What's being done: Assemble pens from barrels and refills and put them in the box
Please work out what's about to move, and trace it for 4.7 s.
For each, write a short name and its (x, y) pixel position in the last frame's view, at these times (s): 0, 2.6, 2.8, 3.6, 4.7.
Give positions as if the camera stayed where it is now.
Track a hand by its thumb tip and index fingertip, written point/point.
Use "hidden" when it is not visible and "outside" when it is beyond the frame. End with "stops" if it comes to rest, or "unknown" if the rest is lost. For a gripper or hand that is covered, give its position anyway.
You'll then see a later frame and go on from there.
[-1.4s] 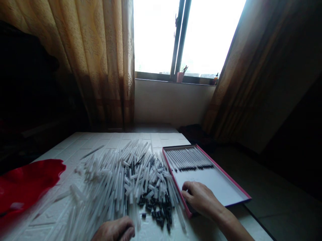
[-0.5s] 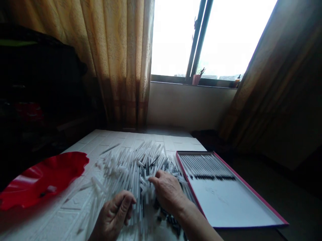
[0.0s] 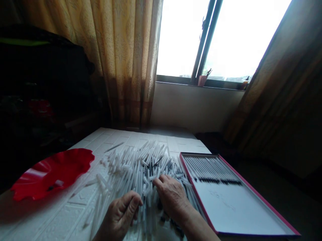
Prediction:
right hand: (160, 185)/(154, 187) (170, 188)/(170, 191) (170, 189)/(169, 191) (174, 212)/(170, 220) (169, 208)/(164, 205)

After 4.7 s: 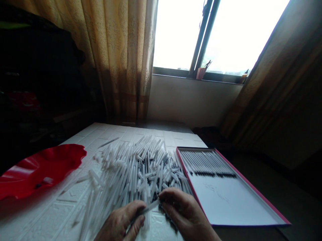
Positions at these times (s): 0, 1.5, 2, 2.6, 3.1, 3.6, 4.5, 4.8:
translucent pen barrel: (144, 210) (146, 212) (148, 217) (147, 213) (147, 213) (148, 214) stops
small black pen plug: (160, 199) (162, 205) (163, 211) (163, 207) (163, 208) (163, 209) (163, 209) hidden
right hand: (162, 203)/(158, 201) (168, 207)/(164, 209) (163, 202)/(176, 218) (167, 208)/(165, 211) (168, 207)/(166, 212) (167, 208)/(166, 213) (166, 210)/(162, 208) (165, 208)/(161, 214)

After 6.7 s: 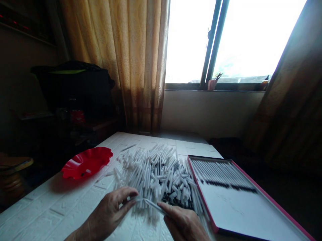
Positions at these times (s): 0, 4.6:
right hand: (165, 218)/(156, 205) (171, 188)/(163, 185)

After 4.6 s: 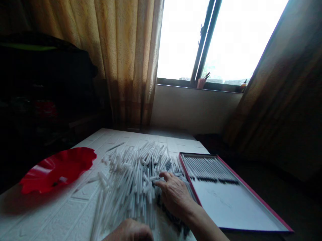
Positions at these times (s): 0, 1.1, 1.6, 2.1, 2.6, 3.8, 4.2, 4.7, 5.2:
translucent pen barrel: hidden (177, 192) (185, 214) (183, 195) (181, 197) (179, 200) (180, 208) (185, 201) (181, 204)
black ink refill: hidden hidden hidden hidden (155, 161) (160, 185) hidden hidden hidden
right hand: (165, 190)/(156, 187) (179, 183)/(176, 177) (181, 203)/(173, 199) (184, 197)/(175, 186) (183, 199)/(175, 189) (184, 202)/(172, 193) (179, 207)/(170, 201) (185, 202)/(174, 204) (180, 204)/(172, 201)

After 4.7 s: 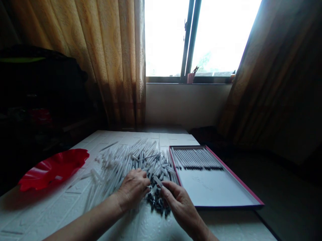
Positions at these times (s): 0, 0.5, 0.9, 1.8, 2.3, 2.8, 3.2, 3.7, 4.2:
translucent pen barrel: (162, 186) (160, 190) (155, 197) (155, 203) (154, 204) stops
small black pen plug: hidden (150, 183) (143, 192) (142, 197) (142, 199) (141, 199) (142, 197) hidden hidden
left hand: (148, 189)/(147, 192) (145, 187)/(149, 186) (140, 194)/(141, 195) (138, 200)/(141, 200) (140, 201)/(141, 202) (140, 200)/(141, 202) (139, 201)/(141, 197) (140, 199)/(138, 207) (140, 198)/(136, 210)
right hand: (158, 186)/(153, 190) (158, 189)/(154, 188) (154, 199)/(151, 198) (155, 207)/(149, 203) (155, 205)/(149, 203) (156, 206)/(153, 207) (153, 202)/(150, 203) (152, 204)/(150, 206) (152, 204)/(150, 207)

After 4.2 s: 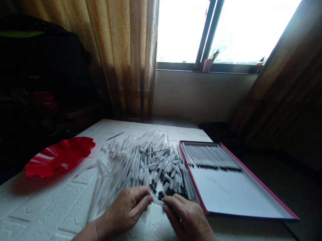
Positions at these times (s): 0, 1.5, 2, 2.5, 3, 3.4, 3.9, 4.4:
translucent pen barrel: (164, 204) (164, 205) (164, 204) (169, 201) (192, 189) (194, 194) (188, 189) (165, 206)
clear pen cap: hidden hidden hidden hidden hidden hidden (162, 173) (153, 192)
left hand: (151, 197)/(147, 209) (150, 204)/(149, 208) (151, 201)/(149, 207) (148, 192)/(147, 196) (154, 196)/(156, 197) (166, 186)/(166, 184) (166, 180)/(163, 173) (152, 186)/(151, 188)
right hand: (165, 205)/(161, 206) (165, 208)/(161, 208) (164, 206)/(160, 206) (169, 210)/(165, 201) (196, 181)/(189, 180) (195, 182)/(186, 181) (188, 185)/(176, 184) (163, 207)/(155, 211)

